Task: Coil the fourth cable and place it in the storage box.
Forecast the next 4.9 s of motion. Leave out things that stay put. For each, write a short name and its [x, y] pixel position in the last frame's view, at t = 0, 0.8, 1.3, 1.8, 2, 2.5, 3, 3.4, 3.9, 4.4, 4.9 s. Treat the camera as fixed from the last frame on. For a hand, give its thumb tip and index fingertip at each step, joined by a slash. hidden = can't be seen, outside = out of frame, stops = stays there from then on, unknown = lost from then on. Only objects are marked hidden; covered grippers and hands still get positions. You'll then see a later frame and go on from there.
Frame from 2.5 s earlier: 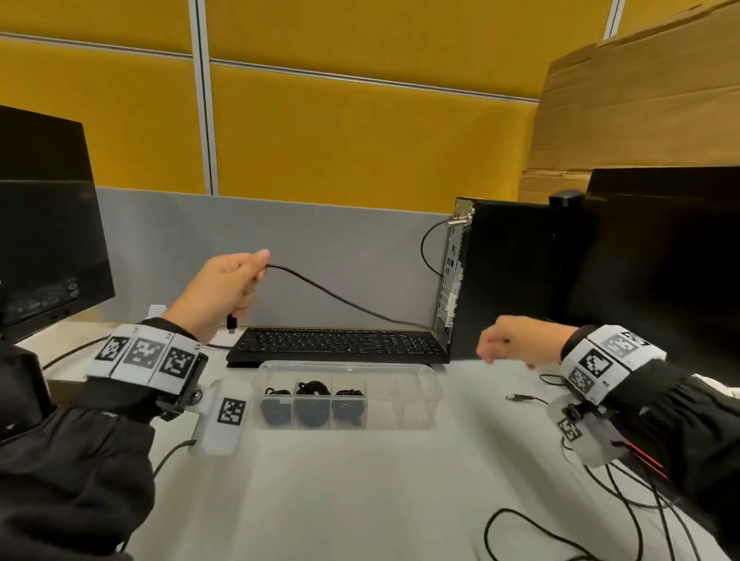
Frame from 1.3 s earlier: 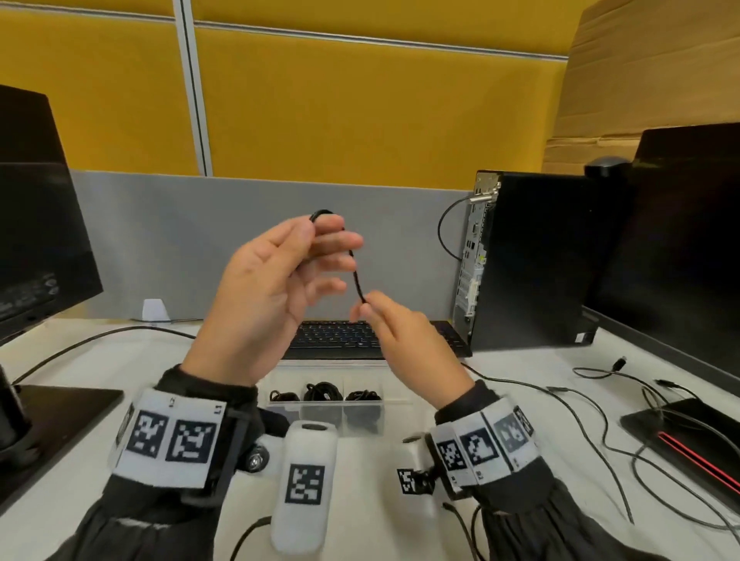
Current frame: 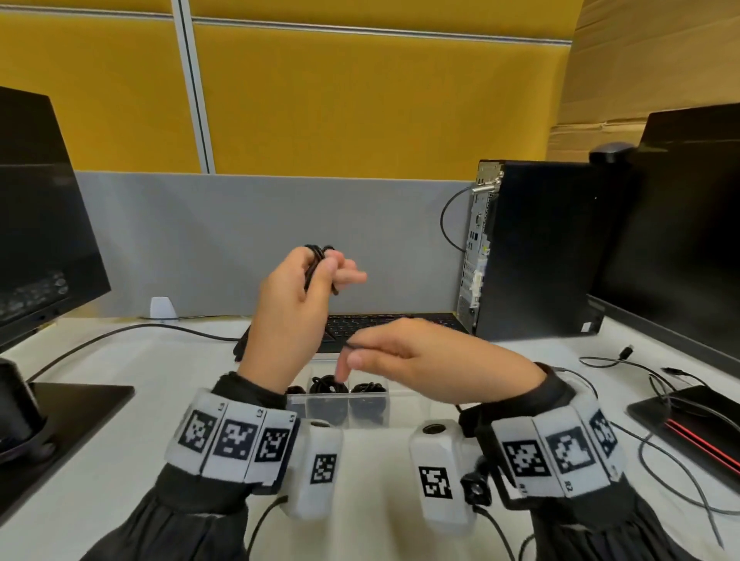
black USB cable: [320, 266] [367, 298] [340, 313] [316, 266] [338, 279] [259, 270] [322, 279] [325, 256] [353, 257] [255, 248] [361, 325]
left hand: [335, 257]/[351, 272] [379, 279]/[373, 324] [352, 273]/[358, 324] [333, 249]/[348, 266] [362, 266]/[343, 302] [313, 290]/[274, 272] [364, 274]/[329, 302] [320, 233]/[350, 229] [326, 204]/[375, 243] [273, 240]/[266, 272] [390, 333]/[363, 353]
right hand: [344, 345]/[339, 372] [381, 271]/[375, 293] [362, 295]/[366, 329] [328, 341]/[338, 374] [368, 298]/[379, 335] [535, 264]/[532, 291] [371, 284]/[359, 293] [338, 326]/[322, 349] [377, 284]/[379, 321] [477, 274]/[484, 307] [500, 274]/[491, 278]

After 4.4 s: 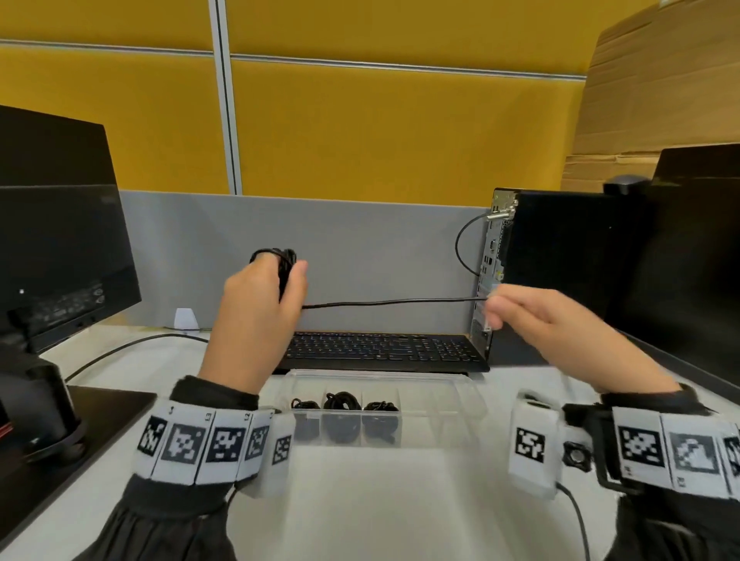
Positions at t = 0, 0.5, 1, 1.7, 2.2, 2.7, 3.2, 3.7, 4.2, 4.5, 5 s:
black USB cable: [283, 270] [377, 344] [349, 301] [358, 279] [408, 329] [393, 338] [411, 360] [396, 287] [383, 302] [383, 305] [367, 306]
left hand: [300, 262]/[291, 292] [405, 354]/[379, 371] [381, 291]/[371, 325] [357, 254]/[381, 260] [402, 294]/[429, 326] [412, 302]/[414, 354] [419, 358]/[417, 370] [387, 270]/[407, 259] [359, 253]/[394, 262] [368, 257]/[402, 269] [343, 265]/[372, 280]
right hand: [490, 301]/[497, 333] [513, 300]/[504, 304] [393, 325]/[400, 354] [381, 332]/[379, 359] [426, 296]/[413, 326] [406, 299]/[412, 313] [400, 331]/[399, 331] [410, 260]/[400, 282] [431, 266]/[416, 277] [411, 276]/[390, 273] [380, 298]/[387, 294]

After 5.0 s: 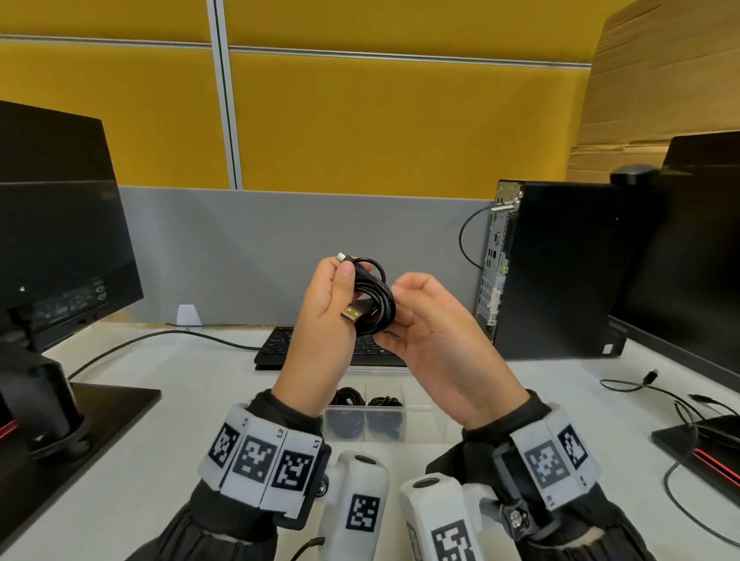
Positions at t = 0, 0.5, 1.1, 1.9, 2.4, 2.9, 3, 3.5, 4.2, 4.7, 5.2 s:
black USB cable: [370, 301] [373, 295] [359, 290] [368, 272] [381, 290] [398, 287] [400, 291] [405, 293] [401, 294] [405, 337] [425, 361]
left hand: [345, 259]/[375, 274] [366, 268]/[371, 258] [379, 271]/[365, 248] [386, 284]/[384, 250] [380, 281]/[378, 262] [384, 285]/[392, 269] [390, 284]/[395, 277] [393, 288]/[393, 279] [394, 293]/[391, 279] [443, 360]/[418, 318] [448, 383]/[426, 322]
right hand: [383, 292]/[391, 288] [395, 274]/[390, 272] [395, 304]/[383, 298] [393, 279]/[377, 291] [430, 284]/[421, 287] [430, 267]/[406, 264] [432, 270]/[409, 265] [435, 266]/[412, 261] [417, 275]/[407, 262] [394, 323]/[388, 318] [415, 364]/[399, 351]

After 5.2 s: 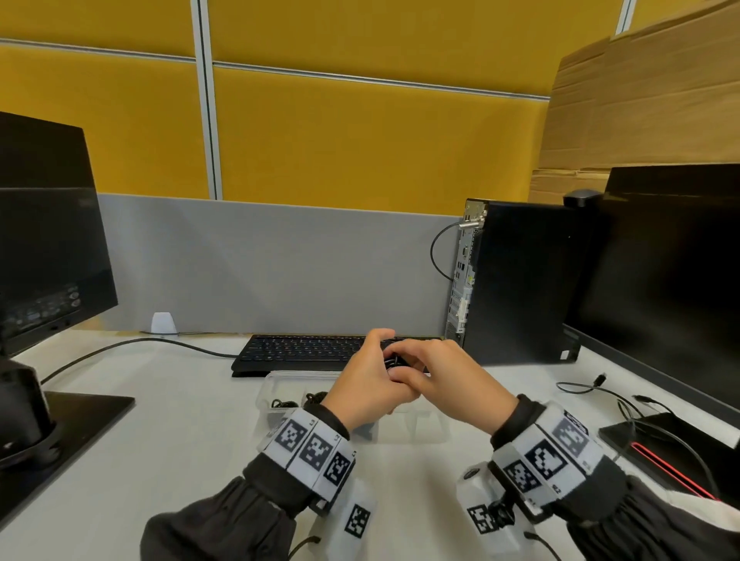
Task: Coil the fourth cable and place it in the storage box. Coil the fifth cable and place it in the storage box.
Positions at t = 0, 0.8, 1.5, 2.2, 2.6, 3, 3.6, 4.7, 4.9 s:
black USB cable: [394, 361] [393, 408] [394, 416] stops
black USB cable: [630, 414] [630, 414] [594, 392] [542, 385] [468, 334] [426, 298] [420, 377] [368, 289] [393, 273]
left hand: [417, 383]/[398, 328] [384, 405]/[385, 413] [392, 405]/[383, 411] [485, 343]/[499, 347] [394, 321]/[394, 337] [299, 287]/[325, 296] [359, 293]/[359, 318] [376, 286]/[373, 304] [385, 291]/[390, 319]
right hand: [386, 366]/[373, 354] [390, 402]/[390, 399] [602, 427]/[614, 400] [530, 258]/[502, 246] [514, 269]/[510, 270] [576, 265]/[564, 282] [498, 328]/[496, 317] [378, 299]/[364, 309] [434, 259]/[418, 271]

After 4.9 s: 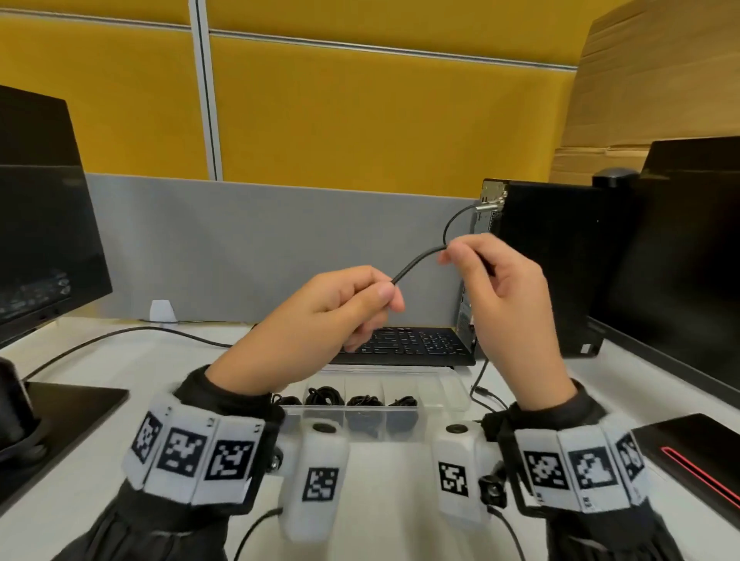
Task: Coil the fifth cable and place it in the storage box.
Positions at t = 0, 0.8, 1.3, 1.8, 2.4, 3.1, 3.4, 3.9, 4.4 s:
black USB cable: [416, 260] [412, 298] [390, 323] [374, 286] [401, 252] [380, 300] [340, 262] [355, 268] [374, 318]
left hand: [396, 281]/[402, 315] [401, 287]/[427, 328] [414, 318]/[388, 346] [309, 260]/[277, 288] [355, 273]/[344, 313] [380, 273]/[393, 330] [338, 228]/[373, 246] [352, 238]/[382, 260] [395, 275]/[386, 332]
right hand: [454, 244]/[435, 258] [452, 250]/[439, 249] [403, 310]/[404, 339] [430, 329]/[425, 351] [421, 275]/[405, 263] [411, 272]/[399, 288] [368, 351]/[351, 369] [372, 324]/[357, 333] [397, 278]/[389, 298]

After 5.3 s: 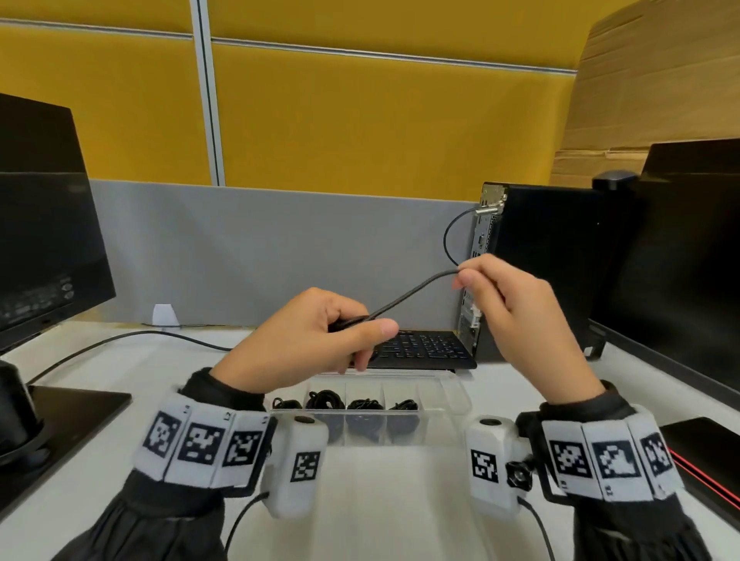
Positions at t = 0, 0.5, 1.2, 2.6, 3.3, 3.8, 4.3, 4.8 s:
black USB cable: [364, 318] [359, 305] [409, 315] [400, 291] [394, 298] [402, 294] [374, 278] [408, 280]
left hand: [404, 319]/[364, 363] [358, 264]/[387, 316] [397, 272]/[416, 321] [388, 256]/[410, 254] [372, 262]/[404, 257] [380, 264]/[401, 265] [354, 255]/[369, 255] [400, 267]/[401, 270]
right hand: [462, 272]/[449, 289] [362, 327]/[382, 328] [396, 305]/[402, 302] [466, 263]/[449, 273] [411, 276]/[399, 276] [388, 298]/[385, 274] [372, 300]/[402, 281] [405, 292]/[431, 299]

